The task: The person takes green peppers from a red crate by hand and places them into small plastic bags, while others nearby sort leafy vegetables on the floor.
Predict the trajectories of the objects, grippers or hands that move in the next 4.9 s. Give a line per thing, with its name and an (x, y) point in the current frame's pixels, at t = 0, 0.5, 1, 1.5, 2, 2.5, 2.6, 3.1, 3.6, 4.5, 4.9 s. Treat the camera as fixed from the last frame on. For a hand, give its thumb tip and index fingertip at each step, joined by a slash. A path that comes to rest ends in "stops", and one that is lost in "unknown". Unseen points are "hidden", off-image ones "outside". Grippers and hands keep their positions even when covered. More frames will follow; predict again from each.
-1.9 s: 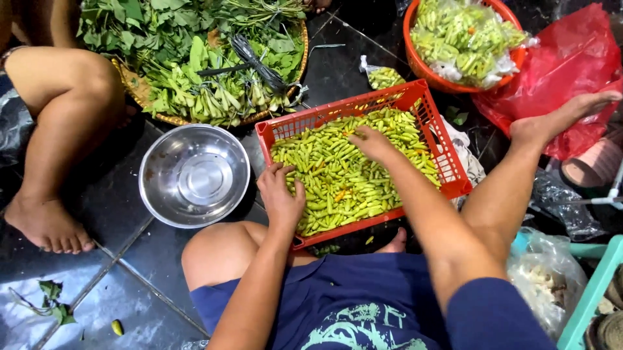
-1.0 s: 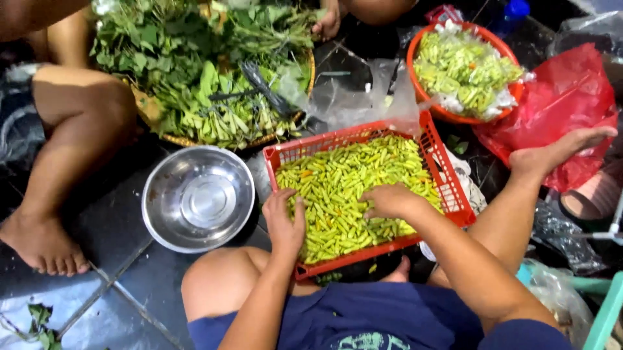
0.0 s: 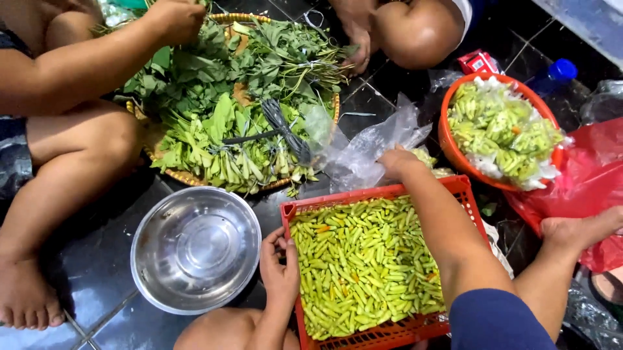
bunch of clear plastic bags: (372, 148) (411, 161) outside outside outside hidden hidden hidden hidden hidden hidden
small clear plastic bag: hidden hidden hidden hidden hidden (468, 336) (463, 329) (389, 342) (373, 325) (378, 343) (383, 325)
left hand: (291, 244)/(285, 231) (294, 242)/(290, 231) (294, 248)/(288, 233) (302, 293)/(295, 273) outside outside/(414, 347) outside/(410, 349) outside (373, 339)/(378, 337) (366, 339)/(369, 319) (373, 339)/(373, 312)
right hand: (386, 178)/(381, 165) (449, 164)/(449, 163) (490, 344)/(493, 332) (495, 346)/(494, 337) (498, 301)/(503, 282) (508, 322)/(523, 306) (498, 322)/(512, 305) outside (414, 342)/(404, 340) outside/(381, 346) (403, 323)/(392, 322)

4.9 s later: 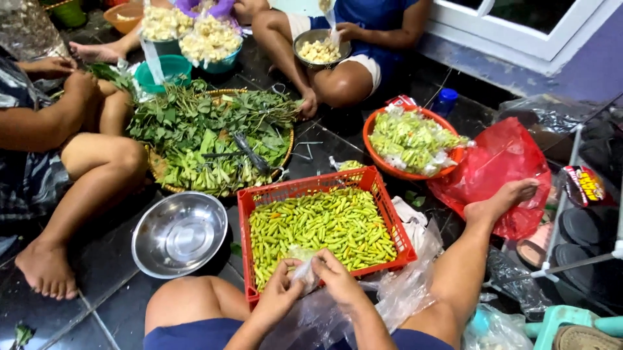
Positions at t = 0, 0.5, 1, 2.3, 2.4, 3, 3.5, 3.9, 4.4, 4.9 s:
small clear plastic bag: (305, 269) (315, 270) (310, 266) (284, 239) (283, 239) (285, 239) (285, 240) (286, 240) (282, 239) (278, 239)
handful of green peppers: hidden hidden hidden hidden hidden (314, 232) (289, 222) (281, 230) (280, 234) hidden
left hand: (300, 285)/(301, 265) (308, 277)/(307, 270) (308, 268)/(309, 263) (292, 251)/(278, 216) stops
right hand: (315, 261)/(308, 263) (324, 268)/(320, 246) (316, 273)/(314, 265) (302, 262)/(312, 240) (302, 262)/(313, 241) (307, 242)/(307, 228) (285, 235)/(278, 219) (286, 241)/(274, 227) (267, 228)/(269, 220) (262, 243)/(271, 244)

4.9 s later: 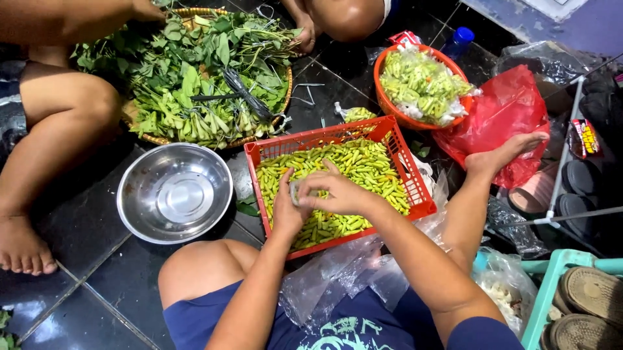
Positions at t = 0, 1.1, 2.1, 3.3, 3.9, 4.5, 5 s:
small clear plastic bag: (297, 194) (304, 196) (303, 196) (312, 197) stops
left hand: (314, 204)/(292, 169) (316, 200)/(294, 170) (316, 199)/(293, 169) (299, 192)/(299, 190) stops
right hand: (298, 202)/(304, 203) (312, 180)/(305, 163) (316, 188)/(321, 173) (325, 180)/(320, 168) (322, 231)/(327, 203) (325, 214)/(327, 201) (335, 185)/(333, 173)

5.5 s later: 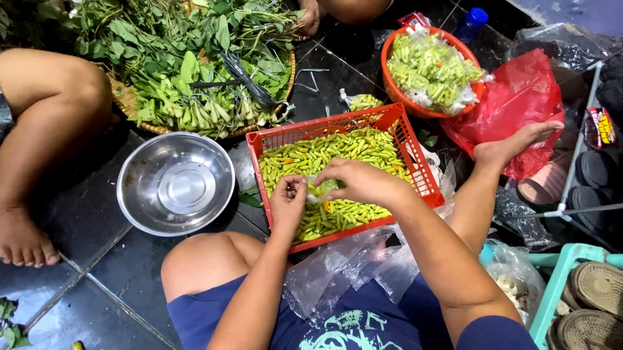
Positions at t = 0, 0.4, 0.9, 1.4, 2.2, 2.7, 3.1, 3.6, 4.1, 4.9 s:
small clear plastic bag: (316, 192) (314, 191) (315, 188) (309, 178) (326, 171) (341, 174) (335, 176) (340, 189) (337, 198) (317, 212)
handful of green peppers: hidden hidden hidden hidden (310, 195) (314, 199) (322, 201) hidden hidden hidden
left hand: (304, 182)/(303, 180) (303, 181)/(302, 178) (301, 181)/(300, 177) (288, 171)/(292, 165) (327, 202)/(315, 184) (326, 207)/(318, 187) (330, 207)/(303, 168) (305, 183)/(322, 203) (321, 225)/(316, 197) (318, 209)/(281, 170)
right hand: (329, 200)/(319, 185) (320, 199)/(313, 181) (326, 192)/(316, 182) (329, 181)/(326, 178) (356, 160)/(366, 121) (468, 100)/(470, 94) (336, 166)/(326, 165) (324, 184)/(317, 211) (337, 204)/(339, 207) (311, 193)/(312, 189)

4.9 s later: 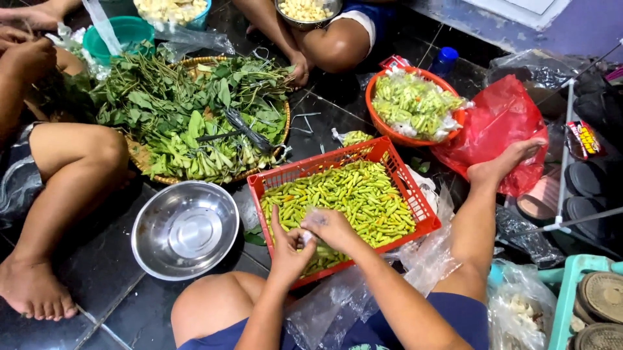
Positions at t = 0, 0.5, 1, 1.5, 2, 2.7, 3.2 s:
left hand: (312, 242)/(274, 209) (297, 230)/(269, 220) (310, 241)/(300, 211) (307, 235)/(307, 222) (305, 234)/(308, 228) (302, 241)/(303, 236) (305, 243)/(306, 237)
right hand: (305, 227)/(306, 223) (309, 230)/(299, 233) (315, 236)/(304, 206) (310, 232)/(312, 229) (314, 236)/(311, 226) (320, 243)/(309, 235) (321, 250)/(322, 244)

